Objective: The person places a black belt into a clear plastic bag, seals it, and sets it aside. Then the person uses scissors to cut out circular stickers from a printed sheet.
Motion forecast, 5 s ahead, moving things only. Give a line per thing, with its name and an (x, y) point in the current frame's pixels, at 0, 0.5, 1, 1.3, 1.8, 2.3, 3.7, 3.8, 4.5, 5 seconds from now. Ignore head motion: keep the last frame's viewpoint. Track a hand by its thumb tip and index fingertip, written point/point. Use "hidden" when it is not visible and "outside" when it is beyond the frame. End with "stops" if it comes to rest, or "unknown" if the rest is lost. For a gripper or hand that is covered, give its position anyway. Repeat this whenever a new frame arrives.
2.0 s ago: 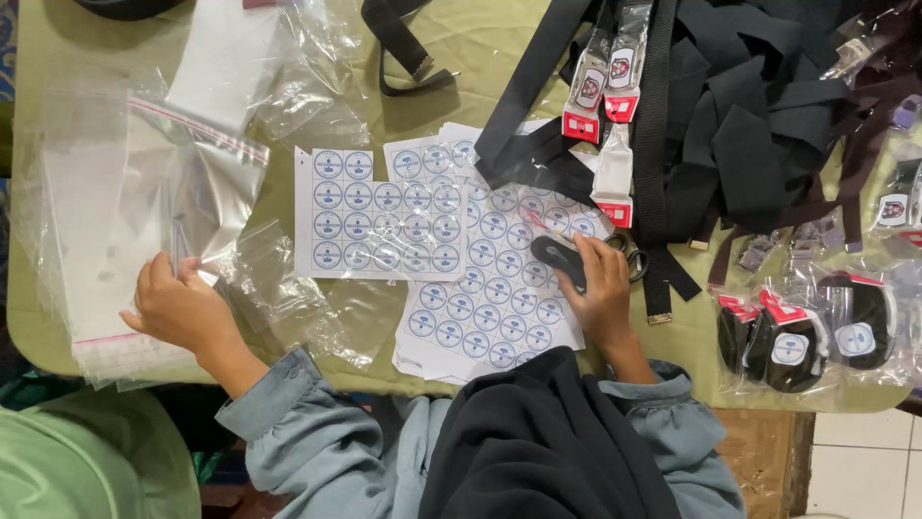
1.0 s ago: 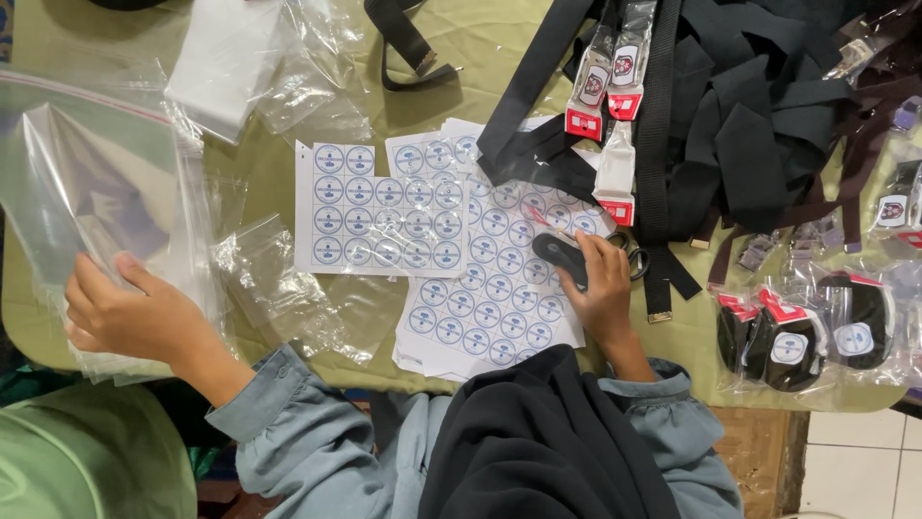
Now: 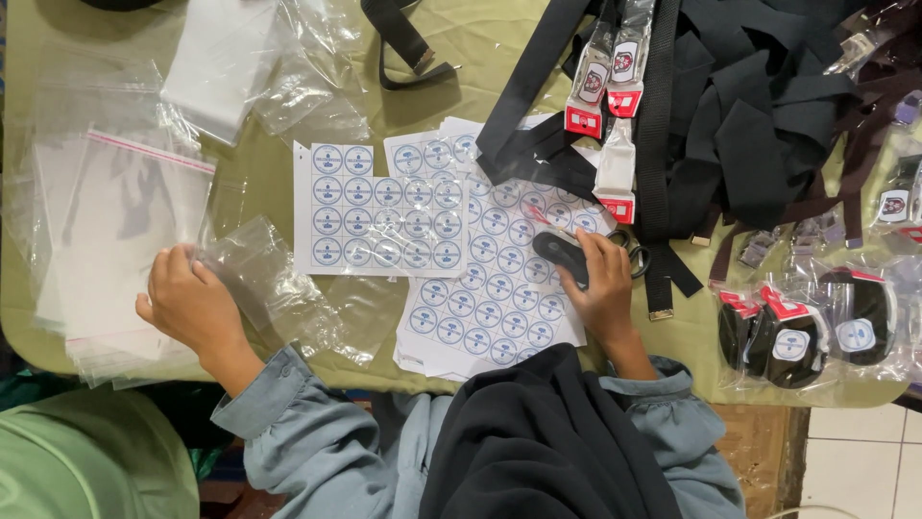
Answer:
rolled black belt with red tag: (562, 252) (563, 252) (564, 252) (566, 251) (566, 253) (566, 253) (581, 249) (581, 248) (581, 246) (584, 240)
clear plastic bag: (130, 235) (136, 238) (139, 238) (115, 246) (153, 235) (226, 224) (446, 208) (468, 201) (493, 196) (495, 213)
left hand: (191, 269)/(194, 252) (178, 278)/(180, 252) (147, 267)/(144, 263) (132, 270)/(126, 280) (151, 268)/(154, 277) (202, 259)/(222, 257) (505, 266)/(493, 253) (508, 257)/(496, 244) (489, 243)/(492, 240) (493, 240)/(488, 235)
right hand: (561, 264)/(580, 233) (562, 263)/(582, 232) (562, 264)/(582, 233) (563, 264)/(583, 233) (563, 266)/(583, 233) (564, 264)/(583, 232) (575, 263)/(603, 232) (576, 262)/(604, 232) (575, 259)/(603, 228) (575, 253)/(604, 222)

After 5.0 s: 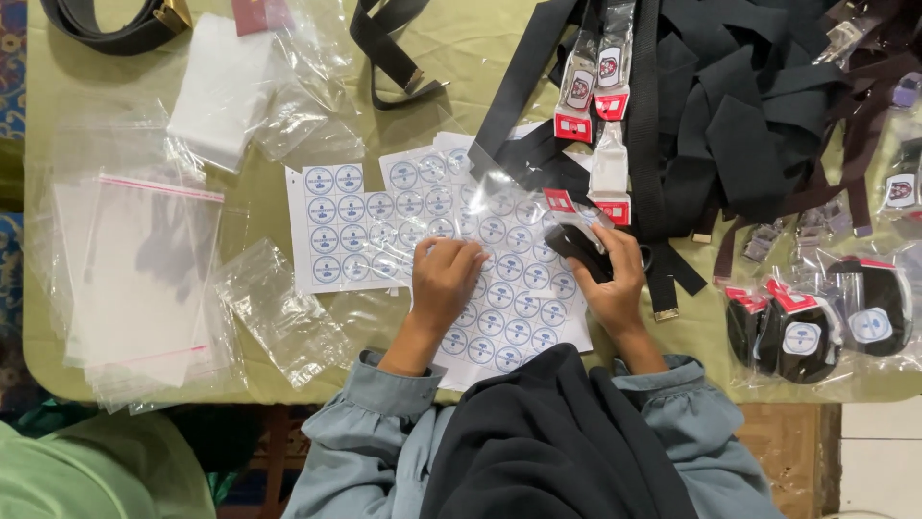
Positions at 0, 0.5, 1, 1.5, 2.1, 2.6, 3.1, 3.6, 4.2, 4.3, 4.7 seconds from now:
rolled black belt with red tag: (578, 245) (583, 243) (583, 257) (574, 250) (532, 289) (524, 273) (519, 303) (531, 284) (544, 264) stops
clear plastic bag: (487, 223) (481, 213) (471, 207) (513, 196) (554, 139) (493, 129) (478, 149) (478, 156) (484, 160) (486, 158) (492, 173)
left hand: (486, 250)/(481, 246) (479, 249)/(474, 244) (450, 236)/(449, 236) (562, 297)/(572, 255) (539, 248)/(563, 223) (504, 233)/(512, 222) (481, 211)/(480, 217) (484, 218)/(483, 226) (508, 236)/(510, 219) (507, 247)/(518, 207) (508, 257)/(517, 219)
right hand: (570, 258)/(596, 226) (577, 256)/(601, 227) (574, 275)/(602, 248) (574, 278)/(593, 226) (540, 300)/(549, 296) (541, 267)/(531, 263) (527, 313)/(514, 266) (534, 311)/(538, 244) (554, 273)/(556, 229) (550, 275)/(554, 228) (546, 276)/(553, 230)

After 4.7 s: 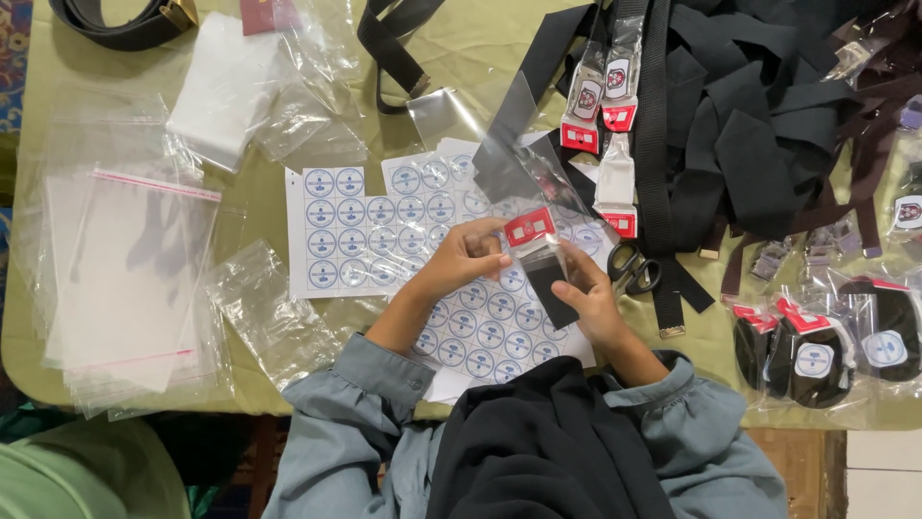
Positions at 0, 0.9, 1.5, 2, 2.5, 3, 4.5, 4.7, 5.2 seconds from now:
clear plastic bag: (497, 176) (521, 197) (510, 205) (511, 191) (517, 192) (523, 193) (515, 205) (517, 205) (523, 203)
left hand: (512, 263)/(522, 224) (519, 295)/(532, 246) (517, 282)/(519, 264) (513, 254)/(519, 264) (522, 261)/(521, 262) (524, 271)/(506, 275) (532, 309)/(521, 194) (480, 258)/(530, 199) (505, 246)/(518, 195)
right hand: (550, 285)/(558, 238) (555, 282)/(554, 251) (589, 272)/(558, 244) (582, 268)/(564, 245) (572, 265)/(570, 264) (563, 267)/(560, 267) stops

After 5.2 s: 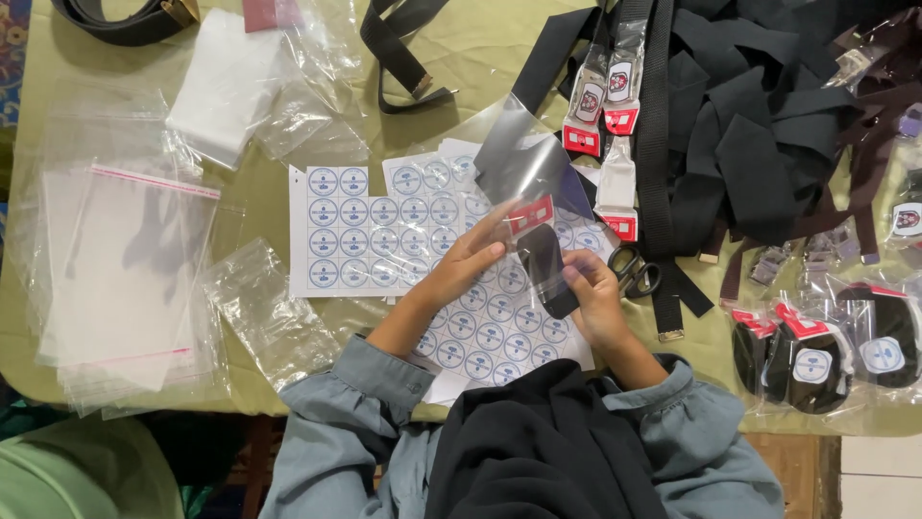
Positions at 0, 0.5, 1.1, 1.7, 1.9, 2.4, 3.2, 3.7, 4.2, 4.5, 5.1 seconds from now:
rolled black belt with red tag: (545, 264) (551, 255) (537, 246) (542, 244) (547, 241) (533, 252) (540, 247) (549, 246) (553, 238) (533, 248) (522, 250)
clear plastic bag: (524, 205) (528, 206) (527, 201) (527, 200) (526, 201) (529, 212) (540, 212) (541, 217) (543, 219) (528, 215) (525, 216)
left hand: (506, 247)/(519, 196) (525, 264)/(527, 197) (523, 274)/(522, 205) (519, 271)/(518, 199) (531, 277)/(530, 201) (528, 310)/(525, 197) (538, 283)/(528, 208) (552, 302)/(534, 224) (552, 328)/(524, 218) (503, 259)/(491, 185) (515, 263)/(513, 199)
right hand: (562, 269)/(562, 268) (575, 264)/(568, 262) (546, 294)/(547, 262) (548, 290)/(552, 273) (544, 289)/(554, 275) (537, 292)/(543, 293) (538, 287)/(537, 284) (544, 290)/(550, 281) (545, 293)/(556, 277) (534, 309)/(540, 282) (525, 297)/(534, 274)

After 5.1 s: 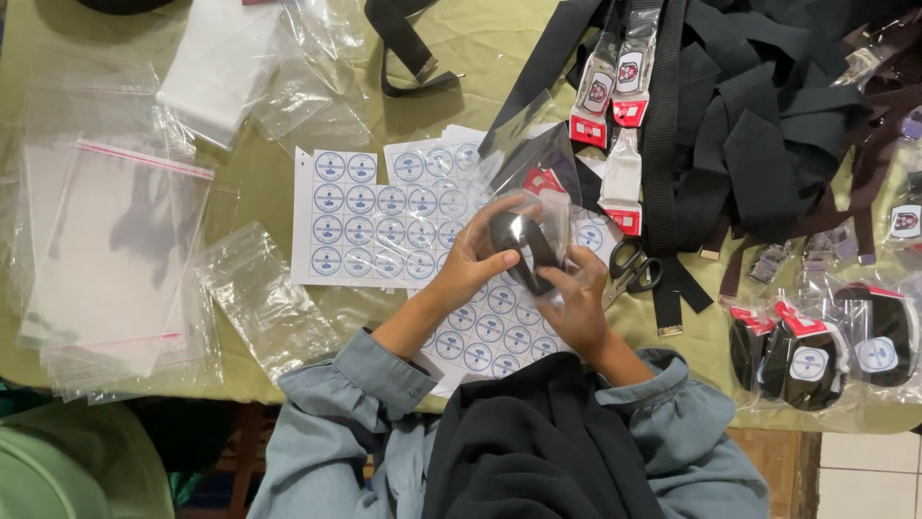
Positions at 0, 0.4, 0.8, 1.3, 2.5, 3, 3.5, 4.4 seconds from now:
left hand: (523, 256)/(522, 191) (527, 261)/(532, 206) (533, 285)/(523, 187) (502, 243)/(468, 156) (515, 253)/(511, 181) (533, 268)/(525, 193) (516, 243)/(513, 195) (482, 234)/(499, 170)
right hand: (528, 291)/(539, 269) (525, 293)/(531, 279) (520, 298)/(526, 254) (519, 298)/(522, 260) (524, 298)/(532, 271) (530, 292)/(541, 255) (533, 288)/(532, 265) (542, 280)/(532, 274)

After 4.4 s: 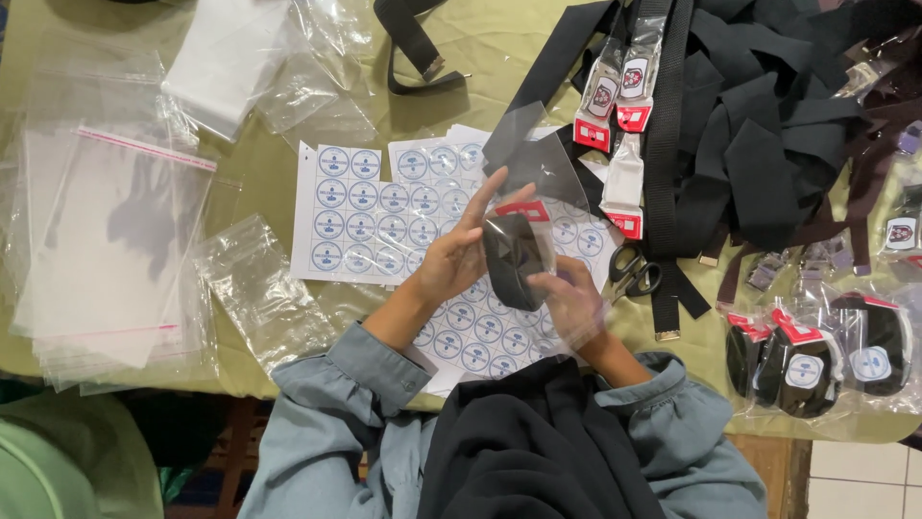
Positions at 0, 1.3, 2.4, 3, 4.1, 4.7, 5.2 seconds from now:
rolled black belt with red tag: (517, 255) (525, 237) (521, 220) (546, 225) (625, 243) (603, 165) (624, 147)
clear plastic bag: (533, 223) (533, 224) (529, 208) (549, 225) (690, 236) (671, 109) (646, 99)
left hand: (484, 234)/(503, 171) (513, 297)/(532, 190) (463, 212)/(525, 196) (510, 312)/(501, 246) (606, 217)/(589, 223) (593, 93)/(576, 100) (595, 84)/(597, 4)
right hand: (542, 283)/(532, 276) (532, 289)/(519, 282) (583, 275)/(565, 286) (612, 223)/(610, 233) (824, 202)/(800, 212) (740, 170)/(846, 36) (726, 109)/(695, 87)

